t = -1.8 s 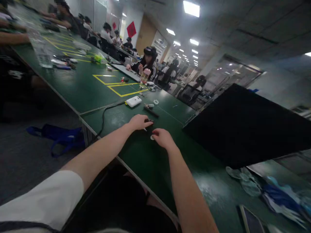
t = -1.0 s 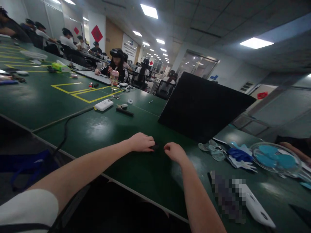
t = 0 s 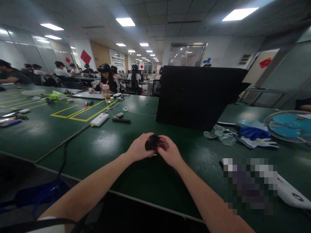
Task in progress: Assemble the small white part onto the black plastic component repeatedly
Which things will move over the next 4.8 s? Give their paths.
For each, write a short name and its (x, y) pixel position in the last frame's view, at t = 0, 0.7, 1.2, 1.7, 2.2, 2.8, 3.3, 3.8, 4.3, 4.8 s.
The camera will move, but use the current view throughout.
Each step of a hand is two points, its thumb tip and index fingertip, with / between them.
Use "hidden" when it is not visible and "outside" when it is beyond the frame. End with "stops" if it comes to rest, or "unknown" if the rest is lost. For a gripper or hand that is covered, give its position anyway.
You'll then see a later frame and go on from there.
black plastic housing: (153, 142) (161, 140) (153, 144) (147, 139) (148, 146) (146, 139) (147, 144) stops
small white gear disc: hidden hidden hidden (169, 147) (159, 144) (148, 139) (149, 145) stops
small white gear shaft: (154, 155) (154, 155) (154, 155) (154, 155) (154, 155) (151, 154) (157, 144) (156, 146) stops
left hand: (153, 151)/(153, 134) (150, 148)/(157, 141) (150, 147)/(151, 139) (145, 143)/(146, 135) (153, 151)/(152, 143) (146, 143)/(145, 135) (148, 148)/(149, 139) stops
right hand: (158, 147)/(157, 137) (158, 145)/(162, 137) (158, 148)/(157, 137) (167, 148)/(165, 145) (155, 148)/(151, 148) (155, 155)/(154, 155) (160, 143)/(158, 142) (158, 146)/(157, 147) (157, 148)/(157, 149) (169, 136)/(169, 143)

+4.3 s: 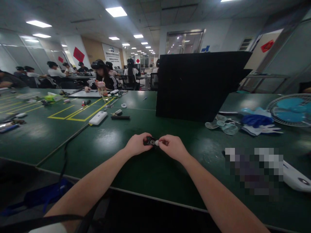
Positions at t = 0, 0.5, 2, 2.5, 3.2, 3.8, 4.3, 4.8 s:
black plastic housing: (150, 141) (149, 140) (134, 131) (170, 136) (152, 139) (139, 126) (147, 135) (148, 138)
small white gear disc: (152, 142) (151, 141) hidden hidden hidden (152, 135) (152, 137) (151, 138)
left hand: (151, 146)/(151, 137) (151, 145)/(150, 136) (136, 132)/(133, 126) (173, 139)/(172, 131) (150, 144)/(152, 133) (140, 128)/(137, 123) (145, 139)/(145, 130) (150, 144)/(151, 136)
right hand: (159, 143)/(159, 144) (170, 129)/(171, 137) (167, 135)/(170, 139) (188, 122)/(184, 130) (162, 143)/(162, 145) (154, 142)/(153, 135) (157, 138)/(154, 136) (153, 138)/(152, 139)

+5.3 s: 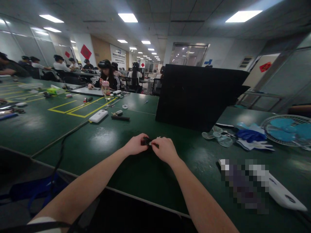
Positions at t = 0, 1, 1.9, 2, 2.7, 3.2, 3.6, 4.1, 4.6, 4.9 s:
black plastic housing: (145, 141) (146, 143) (146, 142) (146, 141) (148, 143) (147, 143) (147, 142) (135, 135) (125, 130) (143, 133)
small white gear shaft: hidden (155, 137) (162, 143) (164, 144) (153, 140) (152, 141) (152, 141) (157, 154) stops
left hand: (147, 148)/(149, 139) (147, 149)/(149, 140) (146, 145)/(146, 137) (147, 145)/(146, 138) (148, 148)/(146, 140) (148, 148)/(146, 140) (148, 147)/(146, 139) (113, 138)/(121, 132) (127, 131)/(124, 125) (146, 137)/(143, 130)
right hand: (153, 145)/(150, 145) (151, 143)/(149, 144) (163, 145)/(164, 144) (165, 147)/(165, 145) (155, 138)/(154, 138) (158, 136)/(159, 132) (174, 131)/(168, 133) (170, 131)/(165, 135) (168, 132)/(165, 135) (176, 131)/(173, 135)

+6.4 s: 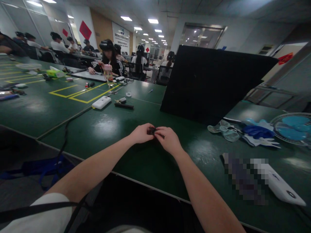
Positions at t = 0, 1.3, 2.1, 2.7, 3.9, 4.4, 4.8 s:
black plastic housing: (151, 131) (152, 132) (154, 134) (154, 134) hidden (159, 128) (152, 119)
small white gear disc: hidden (155, 133) (156, 134) (156, 134) hidden hidden (162, 133)
small white gear shaft: hidden hidden (163, 133) (159, 136) (157, 140) stops
right hand: (157, 135)/(154, 134) (162, 138)/(155, 134) (167, 130)/(165, 127) (175, 123)/(169, 128) (177, 126)/(171, 134) (191, 123)/(180, 130) (174, 130)/(171, 128)

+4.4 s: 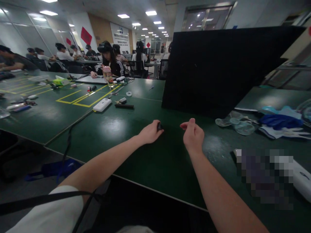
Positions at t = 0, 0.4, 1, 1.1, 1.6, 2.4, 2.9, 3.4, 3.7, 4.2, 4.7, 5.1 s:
black plastic housing: (159, 127) (151, 117) (147, 128) (149, 129) (151, 132) (150, 131) (151, 133) (150, 133) (151, 134) (137, 123) (117, 119) (119, 117)
small white gear disc: hidden (162, 132) (169, 133) (168, 129) (153, 133) (151, 132) (153, 134) (153, 134) (153, 134) (140, 130) (129, 126) (121, 124)
small white gear shaft: (159, 139) (159, 139) (159, 139) (159, 139) (163, 137) (168, 134) (159, 134) (158, 136) (158, 135) (144, 124) (128, 125) (128, 125)
left hand: (163, 131)/(160, 123) (154, 120)/(151, 115) (152, 133)/(151, 124) (152, 134)/(153, 124) (152, 136)/(153, 127) (149, 135)/(151, 126) (152, 138)/(153, 129) (153, 138)/(154, 129) (152, 138)/(153, 129) (138, 129)/(139, 120) (118, 122)/(120, 114) (122, 116)/(117, 112)
right hand: (191, 119)/(181, 127) (175, 127)/(171, 125) (168, 134)/(168, 132) (167, 132)/(168, 130) (161, 133)/(158, 132) (168, 137)/(170, 135) (160, 134)/(160, 134) (158, 135)/(158, 136) (171, 123)/(171, 137) (166, 127)/(170, 139) (164, 130)/(168, 139) (164, 130)/(168, 139)

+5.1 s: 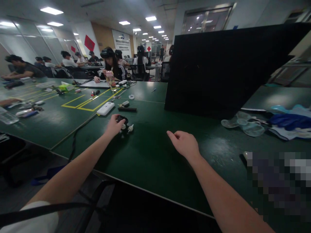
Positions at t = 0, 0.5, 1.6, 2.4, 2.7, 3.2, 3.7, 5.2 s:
black plastic housing: (122, 120) (171, 133) (156, 134) (157, 134) (158, 135) (158, 136) (157, 135) (124, 120)
small white gear disc: (123, 127) hidden (162, 131) (158, 134) (160, 136) (160, 137) (160, 137) (134, 135)
small white gear shaft: (131, 128) hidden hidden (185, 141) (168, 131) (166, 136) hidden (139, 124)
left hand: (124, 119)/(120, 115) (175, 138)/(172, 129) (159, 140)/(159, 130) (157, 138)/(156, 129) (158, 140)/(158, 131) (160, 141)/(160, 133) (161, 141)/(160, 133) (126, 123)/(125, 115)
right hand: (168, 132)/(172, 142) (192, 120)/(186, 132) (163, 135)/(163, 135) (184, 142)/(184, 140) (169, 132)/(169, 130) (167, 136)/(166, 136) (164, 132)/(168, 139) (182, 125)/(180, 139)

